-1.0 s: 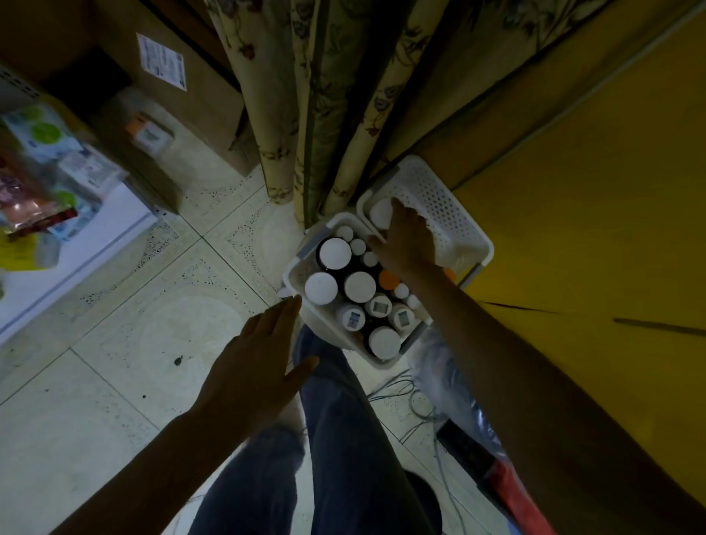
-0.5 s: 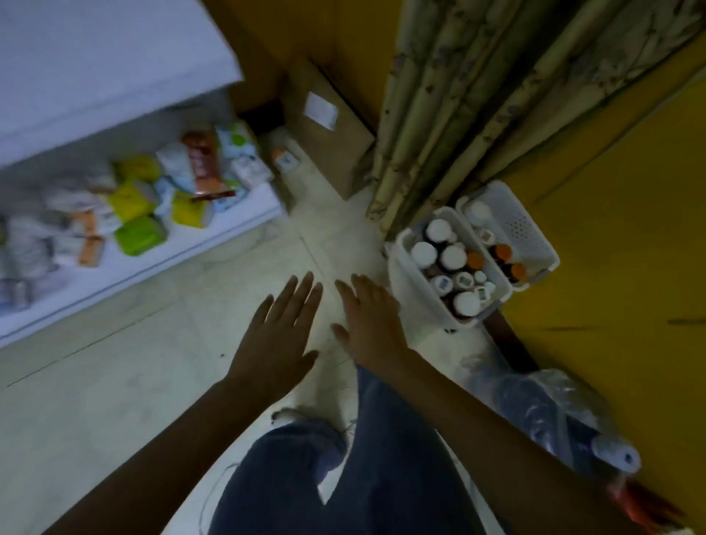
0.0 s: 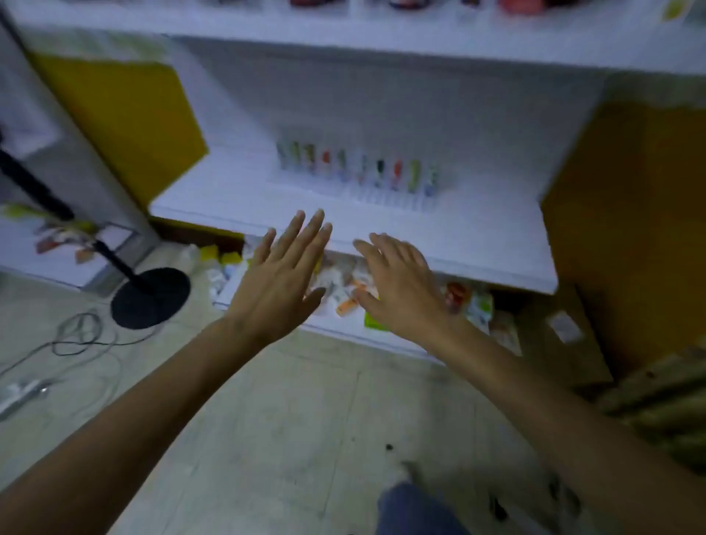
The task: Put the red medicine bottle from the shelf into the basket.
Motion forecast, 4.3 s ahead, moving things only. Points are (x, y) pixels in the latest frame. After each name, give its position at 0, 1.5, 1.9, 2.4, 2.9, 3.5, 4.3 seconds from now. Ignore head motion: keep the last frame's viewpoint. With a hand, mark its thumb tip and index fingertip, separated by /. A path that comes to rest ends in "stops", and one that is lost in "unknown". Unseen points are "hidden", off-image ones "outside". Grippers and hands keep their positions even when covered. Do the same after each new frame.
left hand: (322, 289)/(324, 224) outside outside outside outside outside outside
right hand: (355, 290)/(359, 242) outside outside outside outside outside outside

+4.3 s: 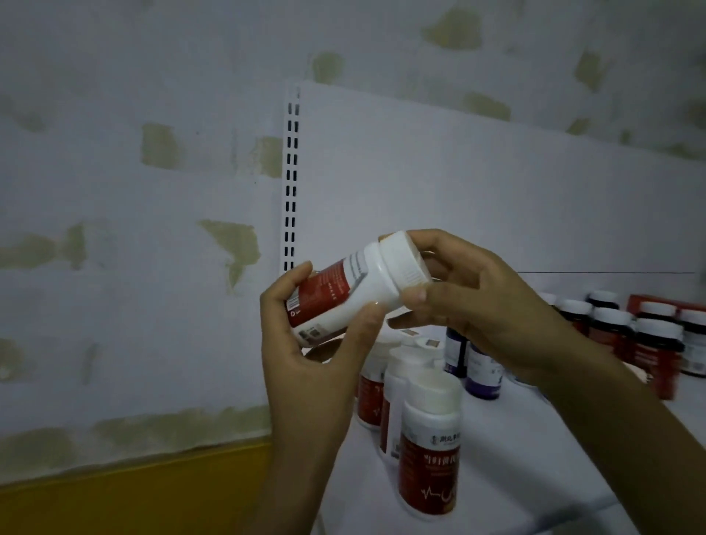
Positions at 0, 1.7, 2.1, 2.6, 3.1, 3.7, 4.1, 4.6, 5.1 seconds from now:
white medicine bottle with red label: (355, 289) (349, 345) outside hidden outside outside outside outside outside
left hand: (380, 314)/(317, 258) (340, 392)/(320, 335) unknown
right hand: (396, 297)/(380, 245) (323, 392)/(363, 291) unknown

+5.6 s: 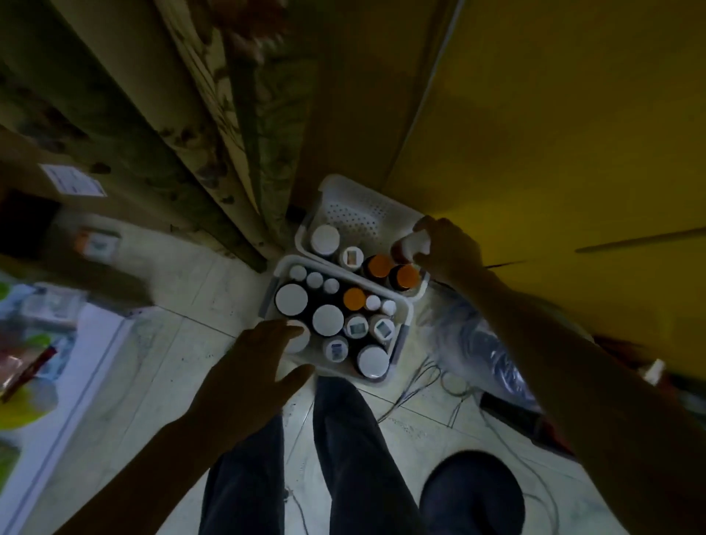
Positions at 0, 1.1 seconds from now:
left hand: (312, 363)/(303, 316) (357, 339)/(349, 292)

